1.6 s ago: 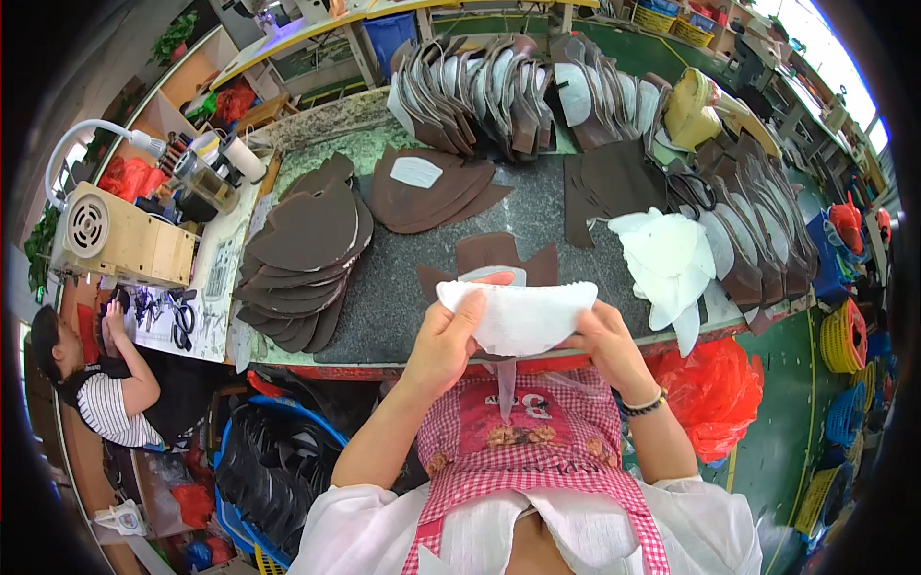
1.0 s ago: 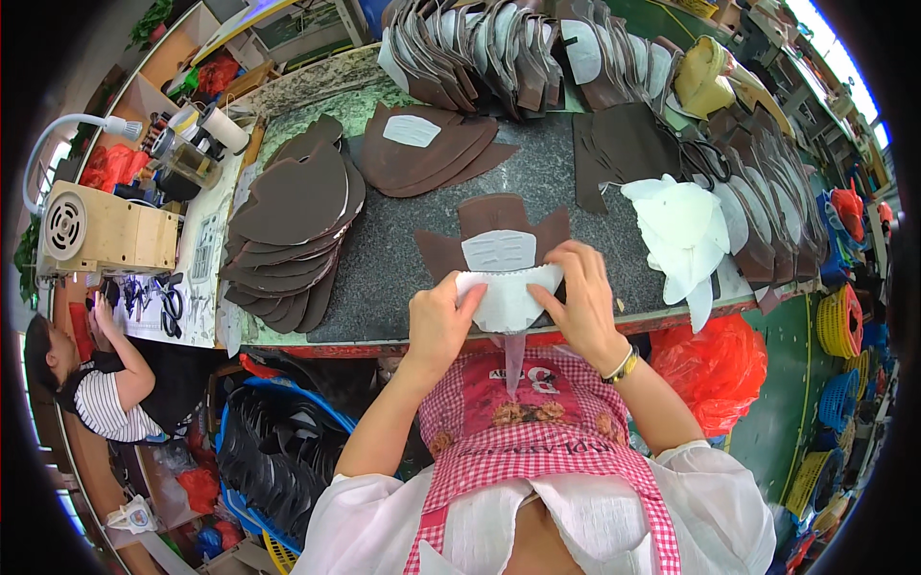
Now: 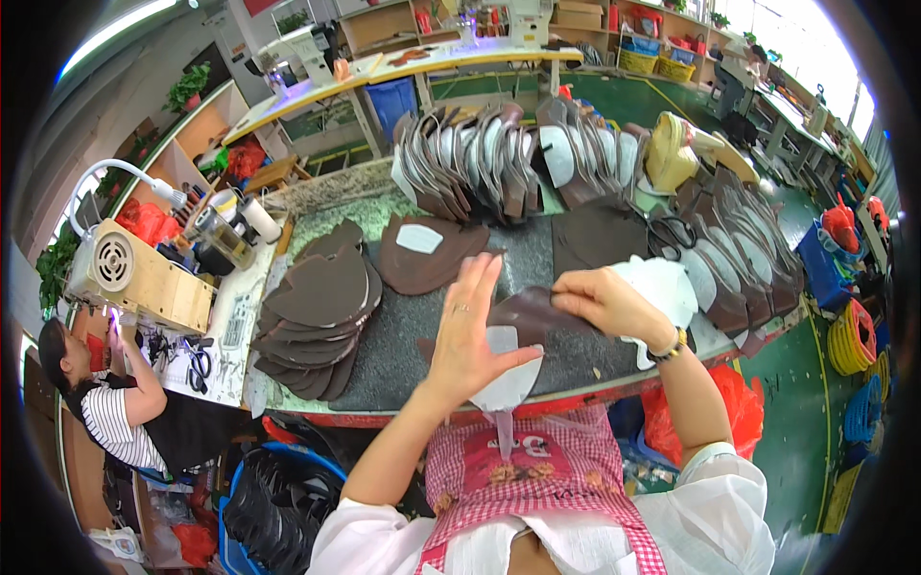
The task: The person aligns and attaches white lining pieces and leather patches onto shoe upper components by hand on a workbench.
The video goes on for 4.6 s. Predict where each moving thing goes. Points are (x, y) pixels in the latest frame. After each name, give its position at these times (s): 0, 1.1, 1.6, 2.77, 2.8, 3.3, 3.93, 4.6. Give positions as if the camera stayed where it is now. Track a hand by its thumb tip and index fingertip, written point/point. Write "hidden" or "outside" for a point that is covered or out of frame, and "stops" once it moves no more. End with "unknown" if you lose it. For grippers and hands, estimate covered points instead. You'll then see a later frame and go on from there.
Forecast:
dark brown fabric lining: (535, 313) (543, 368) (543, 357) (515, 349) (515, 348) (526, 390) (490, 367) (488, 347)
left hand: (526, 333)/(508, 280) (501, 363)/(507, 369) (486, 357)/(492, 370) (485, 320)/(484, 320) (490, 321)/(488, 320) (534, 481)/(533, 459) (448, 354)/(445, 361) (444, 350)/(433, 357)
right hand: (564, 301)/(562, 293) (510, 364)/(513, 377) (502, 386)/(508, 387) (583, 350)/(584, 342) (583, 346)/(585, 338) (569, 387)/(535, 367) (543, 335)/(555, 336) (486, 405)/(476, 349)

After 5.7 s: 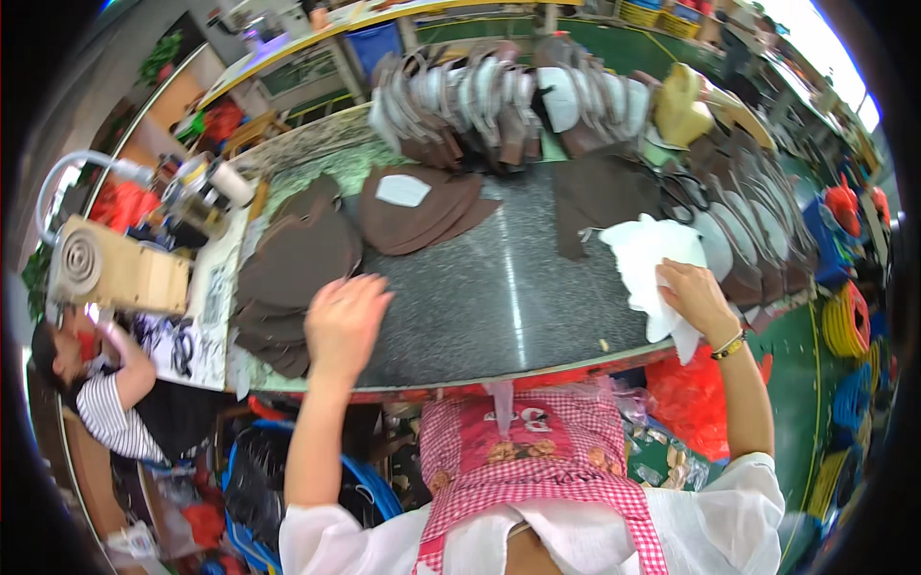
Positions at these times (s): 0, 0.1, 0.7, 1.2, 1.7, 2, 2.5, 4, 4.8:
brown leather shoe upper with white patch: (403, 201) (397, 203) (467, 297) stops
white crescent lining piece: hidden hidden (652, 267) (631, 262) (627, 302) (634, 283) (618, 296) (600, 323) (533, 347)
white crescent lining piece: hidden hidden hidden hidden (614, 237) (679, 222) (648, 251) stops
left hand: (378, 296)/(369, 279) (404, 258)/(395, 232) (597, 343)/(600, 303) (585, 261)/(584, 271) (579, 323)/(589, 320) (585, 311)/(600, 299) (562, 295)/(571, 268) (534, 322)/(545, 300) (554, 371)/(552, 348)
right hand: (662, 289)/(661, 273) (661, 285)/(657, 273) (683, 254)/(676, 253) (621, 289)/(632, 273) (634, 227)/(635, 231) (704, 211)/(704, 210) (579, 298)/(576, 290) (549, 323)/(546, 316) (554, 405)/(536, 349)

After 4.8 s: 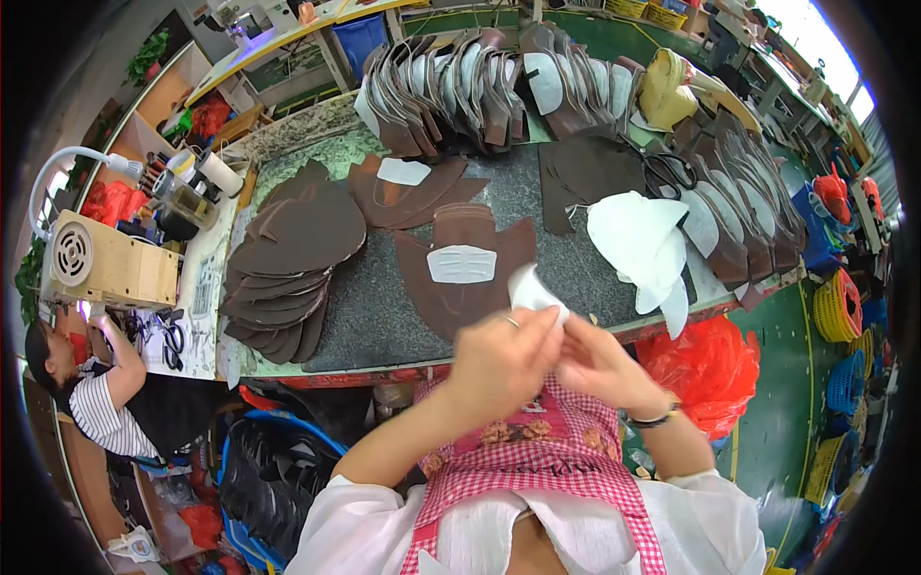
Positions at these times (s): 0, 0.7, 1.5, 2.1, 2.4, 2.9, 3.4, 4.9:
white crescent lining piece: (534, 295) (470, 297) (433, 313) stops
dark brown fabric lining: (594, 167) (594, 167) (601, 163) (553, 289) (545, 313) (530, 310) (534, 306) (564, 294)
left hand: (554, 339)/(552, 316) (443, 312)/(423, 292) (523, 275)/(506, 231) (519, 278)/(517, 264) (499, 296)/(503, 269) (487, 312)/(493, 303) (484, 313)/(486, 295) (571, 356)/(561, 336)
right hand: (554, 372)/(536, 316) (516, 288)/(530, 258) (585, 188)/(590, 186) (567, 283)/(566, 272) (507, 287)/(502, 288) (501, 307)/(499, 316) (495, 309)/(490, 310) (626, 342)/(580, 346)

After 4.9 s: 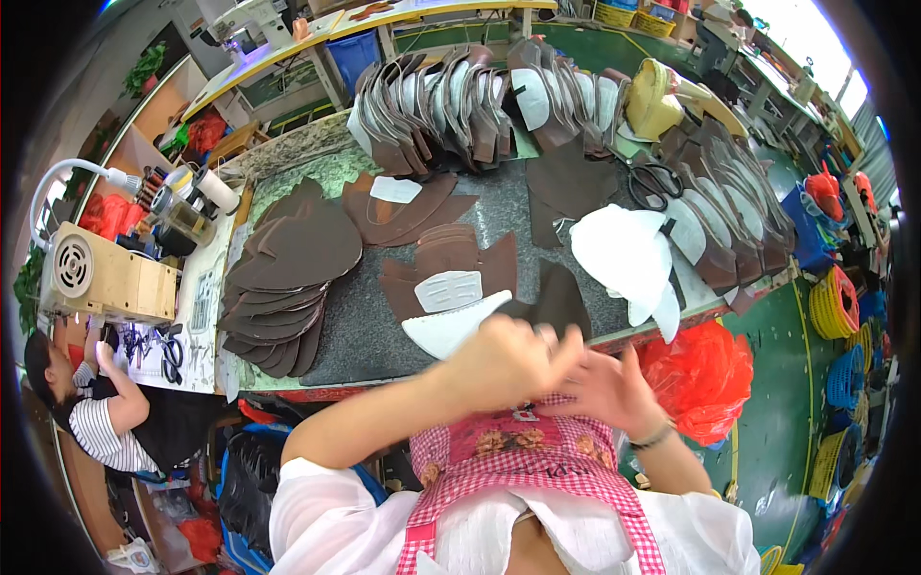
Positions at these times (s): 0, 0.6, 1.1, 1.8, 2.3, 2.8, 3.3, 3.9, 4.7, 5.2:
dark brown fabric lining: (553, 306) (480, 376) (463, 317) (454, 303) (333, 262) stops
white crescent lining piece: hidden hidden hidden hidden hidden hidden hidden hidden (617, 249) (611, 222)
left hand: (562, 367)/(550, 347) (433, 361)/(428, 352) (426, 291)/(418, 297) (418, 297)/(407, 303) (414, 337)/(434, 310) (417, 332)/(429, 327) (392, 333)/(398, 276) (480, 368)/(488, 336) (546, 316)/(550, 294) (576, 242)/(576, 234)
right hand: (616, 351)/(571, 356) (532, 339)/(525, 327) (517, 279)/(538, 283) (455, 326)/(434, 291) (472, 302)/(455, 261) (480, 361)/(451, 307) (434, 390)/(417, 340) (513, 299)/(512, 255) (617, 248)/(621, 233) (625, 254)/(627, 239)

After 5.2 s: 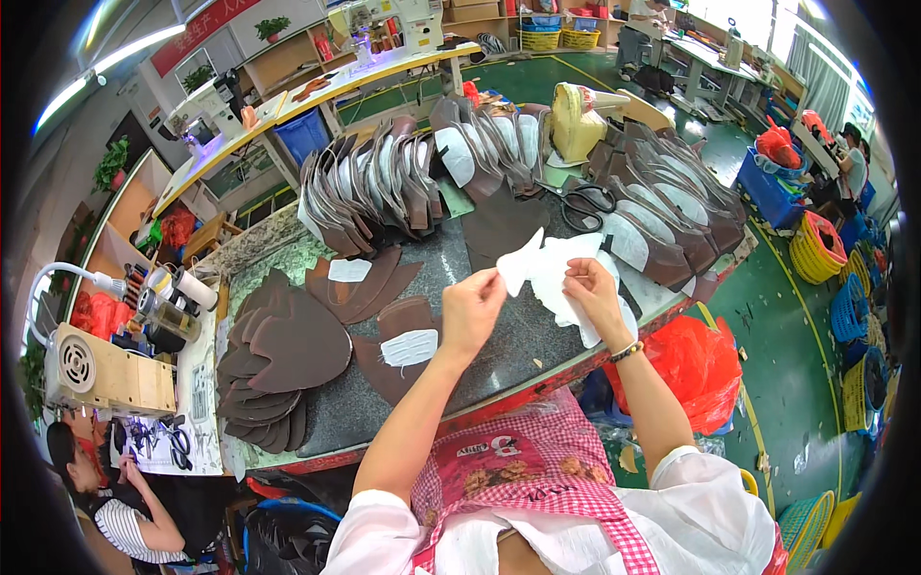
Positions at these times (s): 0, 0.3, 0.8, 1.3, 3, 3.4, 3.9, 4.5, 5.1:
white crescent lining piece: (524, 263) (491, 302) (452, 340) (406, 385) (377, 403) stops
dark brown fabric lining: (507, 223) (507, 223) (507, 223) (507, 223) (490, 371) (494, 370) (478, 383) (458, 377) (453, 421)
left hand: (508, 287)/(507, 280) (484, 316)/(489, 311) (414, 345)/(425, 341) (382, 385)/(374, 377) (452, 358)/(455, 339) (438, 386)/(439, 368) (427, 372)/(436, 375) (468, 348)/(459, 339) (412, 441)/(399, 430)
right hand: (564, 282)/(562, 268) (503, 315)/(502, 302) (559, 270)/(564, 241) (446, 361)/(441, 366) (495, 336)/(494, 319) (446, 378)/(446, 384) (451, 382)/(462, 384) (584, 430)/(576, 413) (491, 404)/(472, 378)

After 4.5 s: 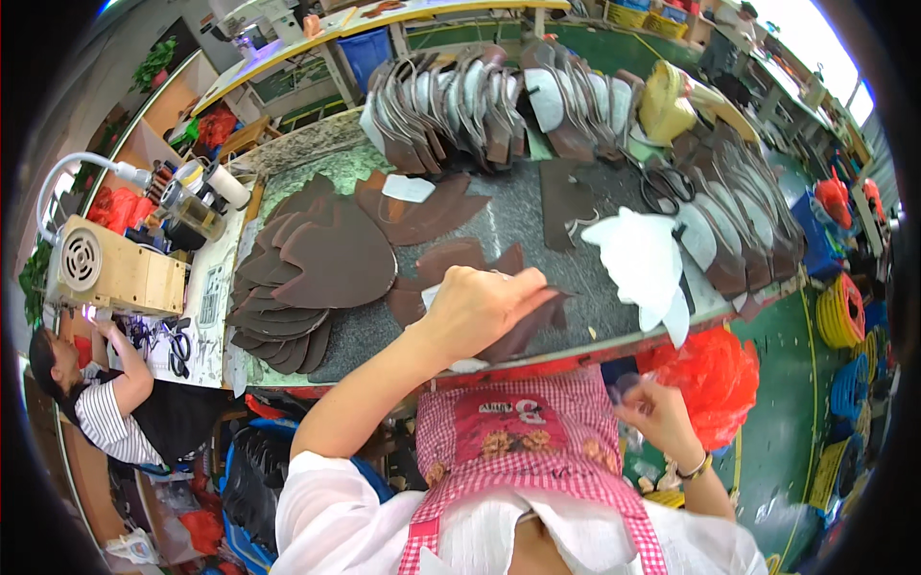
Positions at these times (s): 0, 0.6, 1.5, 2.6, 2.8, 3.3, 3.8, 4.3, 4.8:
brown leather shoe upper with white patch: (443, 276) (443, 276) (443, 276) (472, 272) (477, 272) hidden hidden hidden hidden
dark brown fabric lining: (515, 325) (493, 371) (465, 315) (462, 311) (472, 267) (342, 260) stops
white crescent lining piece: hidden hidden hidden hidden (624, 248) (552, 263) (530, 333) (505, 334) (483, 335)
left hand: (540, 298)/(532, 285) (449, 384)/(438, 369) (425, 308)/(420, 319) (438, 375)/(443, 334) (413, 314)/(420, 297) (486, 321)/(485, 300) (508, 305)/(516, 271) (484, 314)/(477, 286) (445, 326)/(439, 326)
right hand: (618, 413)/(613, 393) (542, 363)/(531, 330) (502, 288)/(509, 278) (507, 428)/(501, 409) (617, 272)/(627, 251) (572, 294)/(573, 288) (519, 299)/(520, 299) (559, 409)/(543, 375) (511, 317)/(515, 312)

